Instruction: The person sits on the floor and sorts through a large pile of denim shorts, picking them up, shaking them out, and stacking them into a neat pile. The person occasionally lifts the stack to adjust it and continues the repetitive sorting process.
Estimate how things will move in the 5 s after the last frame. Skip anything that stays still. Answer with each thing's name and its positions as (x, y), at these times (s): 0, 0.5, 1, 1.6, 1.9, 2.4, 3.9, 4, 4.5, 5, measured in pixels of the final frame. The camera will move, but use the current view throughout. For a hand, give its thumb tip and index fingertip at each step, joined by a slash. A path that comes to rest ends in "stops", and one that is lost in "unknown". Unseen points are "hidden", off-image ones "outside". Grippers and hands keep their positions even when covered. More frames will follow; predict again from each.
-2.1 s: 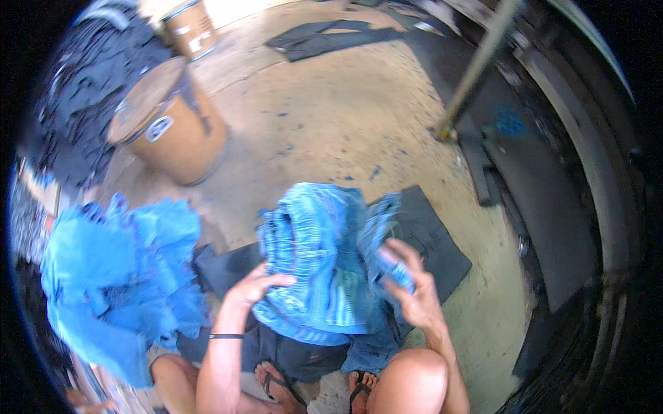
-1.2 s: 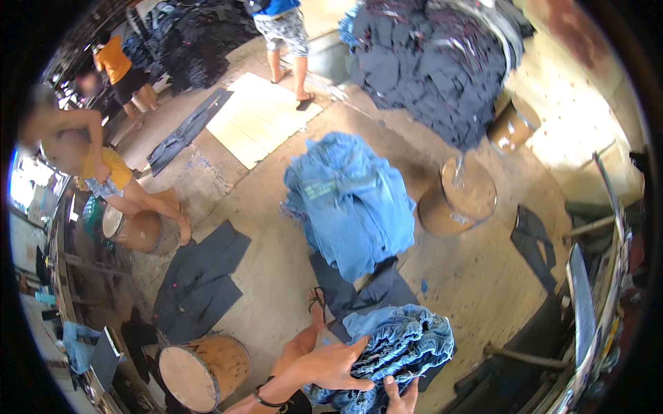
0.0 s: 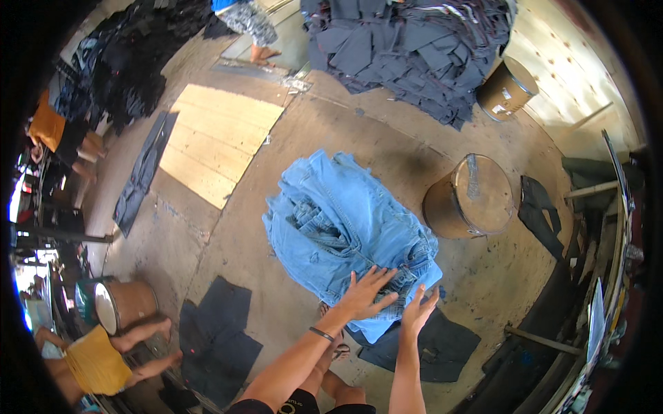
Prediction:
left hand: (392, 298)/(393, 273) (355, 252)/(351, 218) (350, 239)/(349, 207) (353, 215)/(354, 185) (343, 220)/(343, 195) (248, 280)/(242, 268) (273, 152)/(278, 144) (264, 135)/(265, 128) (302, 137)/(318, 130) (376, 219)/(401, 208)
right hand: (416, 284)/(429, 282) (372, 281)/(405, 275) (365, 272)/(396, 269) (371, 245)/(397, 237) (371, 244)/(401, 232) (321, 389)/(328, 397) (277, 256)/(281, 273) (272, 248)/(275, 265) (278, 249)/(278, 270) (349, 262)/(349, 292)

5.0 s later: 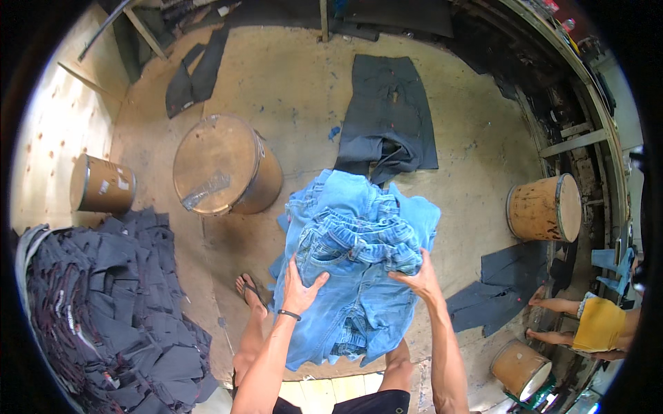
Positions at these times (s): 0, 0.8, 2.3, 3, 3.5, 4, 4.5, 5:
stack of blue denim shorts: (352, 279) (305, 329) (55, 321) (83, 368) stops
stack of blue denim shorts: hidden (326, 257) (326, 257) (326, 257) (274, 295) (276, 311) (283, 306) (289, 306)
left hand: (328, 278)/(294, 253) (261, 262)/(288, 263) unknown
right hand: (389, 276)/(412, 248) (335, 402)/(330, 379) (72, 312)/(65, 276) (373, 310)/(375, 285) (349, 310)/(323, 308) (361, 315)/(348, 309) (349, 315)/(340, 313) (341, 323)/(323, 325)

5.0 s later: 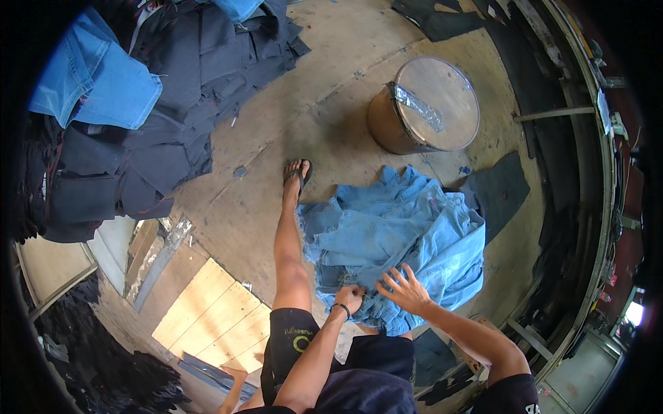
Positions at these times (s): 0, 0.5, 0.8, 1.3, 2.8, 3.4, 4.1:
stack of blue denim shorts: (399, 254) (395, 251) (396, 257) (476, 352) hidden hidden hidden
stack of blue denim shorts: hidden hidden hidden (427, 230) (427, 230) (460, 276) (429, 275)
left hand: (364, 297)/(356, 281) (354, 274)/(351, 287) (350, 262)/(347, 267) (416, 262)/(443, 268) (320, 177)/(301, 134) (401, 300)/(404, 282) (375, 231)/(375, 216)
right hand: (392, 292)/(379, 283) (388, 281)/(383, 273) (400, 302)/(389, 295) (529, 367)/(532, 340) (412, 300)/(428, 296) (420, 289)/(433, 298) (411, 322)/(426, 305)

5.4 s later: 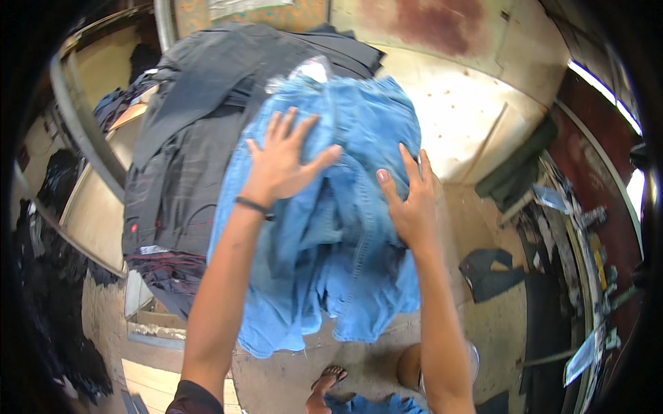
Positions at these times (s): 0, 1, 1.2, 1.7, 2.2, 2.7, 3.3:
stack of blue denim shorts: (326, 207) (327, 242) (327, 242) (327, 242) (327, 242) hidden hidden
stack of blue denim shorts: hidden outside outside outside (368, 309) (303, 204) (303, 204)
left hand: (335, 160)/(310, 121) outside outside (376, 410)/outside outside/(175, 311) (269, 292)/(241, 269) (357, 402)/(352, 399)
right hand: (384, 185)/(409, 157) outside outside outside (555, 391)/(582, 325) outside outside

